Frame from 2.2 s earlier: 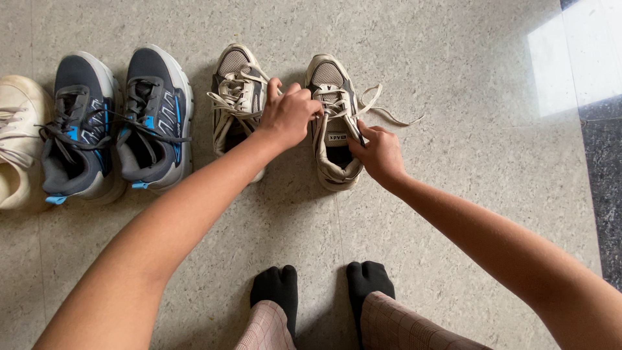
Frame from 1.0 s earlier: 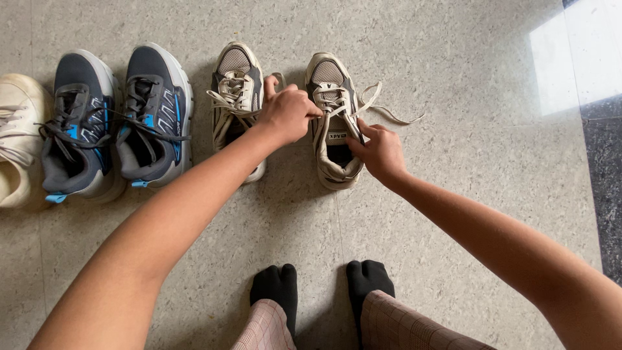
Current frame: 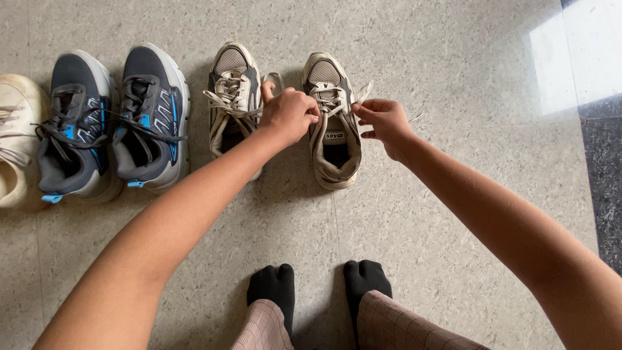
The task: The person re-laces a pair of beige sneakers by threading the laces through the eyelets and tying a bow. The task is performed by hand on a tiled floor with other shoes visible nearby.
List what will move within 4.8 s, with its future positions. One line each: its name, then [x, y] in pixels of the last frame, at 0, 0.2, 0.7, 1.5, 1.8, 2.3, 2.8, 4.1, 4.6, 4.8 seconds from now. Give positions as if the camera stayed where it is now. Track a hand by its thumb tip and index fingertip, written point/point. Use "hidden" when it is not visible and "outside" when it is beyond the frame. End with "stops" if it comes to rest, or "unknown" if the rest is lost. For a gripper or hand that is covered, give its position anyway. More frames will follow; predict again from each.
beige shoelace: [335, 108] [335, 108] [354, 102] [371, 82] [368, 92] [364, 109] [347, 96] [330, 108] stops
left hand: [317, 116]/[314, 123] [315, 116]/[314, 123] [345, 103]/[357, 82] [367, 94]/[364, 90] [361, 105]/[358, 101] [357, 122]/[355, 118] [336, 119]/[335, 102] [318, 128]/[316, 129] stops
right hand: [354, 105]/[352, 111] [362, 92]/[360, 99] [372, 72]/[368, 77] [422, 20]/[417, 25] outside/[449, 6] outside/[468, 2] outside [332, 129]/[335, 128] stops

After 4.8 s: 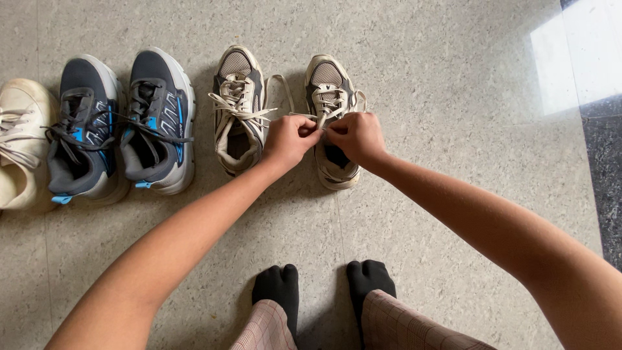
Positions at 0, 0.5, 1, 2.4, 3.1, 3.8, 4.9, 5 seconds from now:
left hand: [320, 132]/[318, 128] [315, 126]/[315, 126] [314, 127]/[313, 126] [293, 111]/[293, 116] [259, 79]/[261, 85] [300, 120]/[298, 114] [278, 93]/[280, 102] [267, 84]/[271, 94]
right hand: [332, 132]/[335, 132] [330, 132]/[331, 129] [332, 134]/[332, 125] [345, 144]/[352, 132] [347, 143]/[354, 131] [348, 142]/[355, 130] stops

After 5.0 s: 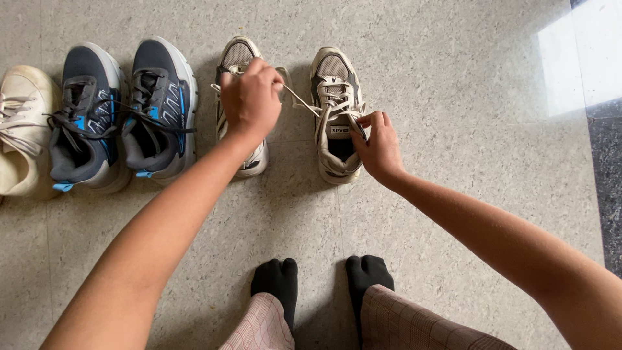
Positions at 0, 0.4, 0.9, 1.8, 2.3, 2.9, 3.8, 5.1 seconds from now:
beige shoelace: [330, 105] [329, 105] [332, 105] [332, 106] [333, 105] [335, 106] [332, 105] [363, 75]
left hand: [272, 77]/[276, 87] [242, 64]/[245, 68] [312, 107]/[315, 106] [300, 115]/[318, 117] [296, 110]/[316, 117] [302, 116]/[316, 116] [316, 118]/[314, 109] [362, 85]/[362, 87]
right hand: [354, 133]/[363, 124] [353, 134]/[362, 125] [353, 134]/[361, 125] [351, 135]/[361, 125] [353, 135]/[362, 126] [354, 135]/[362, 126] [351, 137]/[361, 126] [370, 71]/[358, 89]

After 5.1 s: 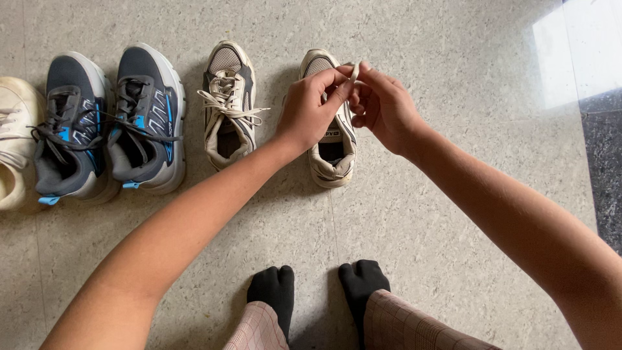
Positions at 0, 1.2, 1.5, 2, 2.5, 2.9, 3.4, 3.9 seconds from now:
beige shoelace: [354, 74] [322, 97] [309, 81] [313, 81] [313, 81] [316, 84] [321, 90] [324, 94]
left hand: [353, 83]/[353, 86] [304, 87]/[302, 68] [346, 112]/[349, 93] [351, 110]/[353, 101] [347, 105]/[344, 105] [348, 108]/[344, 106] [334, 113]/[330, 114] [332, 121]/[328, 120]
right hand: [360, 69]/[348, 88] [386, 73]/[381, 69] [360, 92]/[367, 95] [354, 101]/[356, 109] [355, 97]/[353, 108] [353, 101]/[350, 111] [350, 120]/[356, 116] [348, 131]/[352, 122]

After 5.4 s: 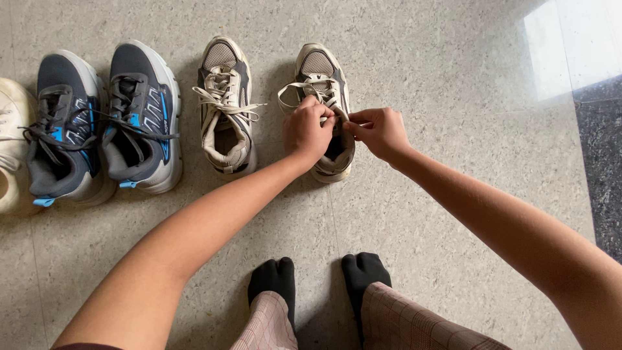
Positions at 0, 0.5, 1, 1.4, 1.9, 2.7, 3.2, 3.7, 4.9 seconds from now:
beige shoelace: [316, 89] [317, 90] [317, 90] [319, 90] [320, 90] [321, 92] [321, 101] [321, 102] [327, 103]
left hand: [334, 118]/[330, 120] [333, 121]/[332, 122] [332, 118]/[331, 123] [332, 120]/[332, 121] [327, 116]/[325, 115] [331, 121]/[330, 109] [326, 141]/[311, 76] [322, 145]/[309, 82] [322, 146]/[309, 85]
right hand: [347, 126]/[348, 119] [346, 129]/[349, 121] [344, 129]/[346, 121] [344, 132]/[345, 121] [346, 130]/[349, 122] [351, 115]/[353, 113] [350, 115]/[351, 115] [360, 109]/[359, 110] [433, 65]/[431, 65]

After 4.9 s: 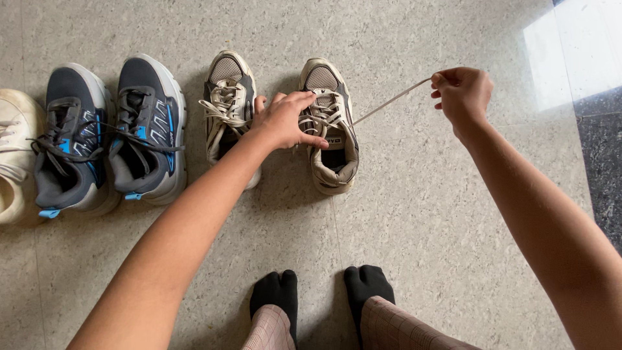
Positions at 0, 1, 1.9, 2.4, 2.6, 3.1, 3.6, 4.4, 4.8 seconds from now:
left hand: [327, 157]/[314, 97] [327, 155]/[314, 96] [325, 157]/[313, 97] [324, 156]/[312, 96] [324, 155]/[311, 96] [324, 154]/[311, 96] [325, 153]/[312, 95] [302, 144]/[304, 123] [296, 84]/[296, 85]
right hand: [437, 78]/[435, 78] [352, 128]/[354, 123] [412, 97]/[413, 99] [393, 104]/[389, 94] [371, 120]/[368, 110] [353, 130]/[352, 120] [357, 120]/[345, 123] [365, 106]/[359, 102] [348, 94]/[342, 71]

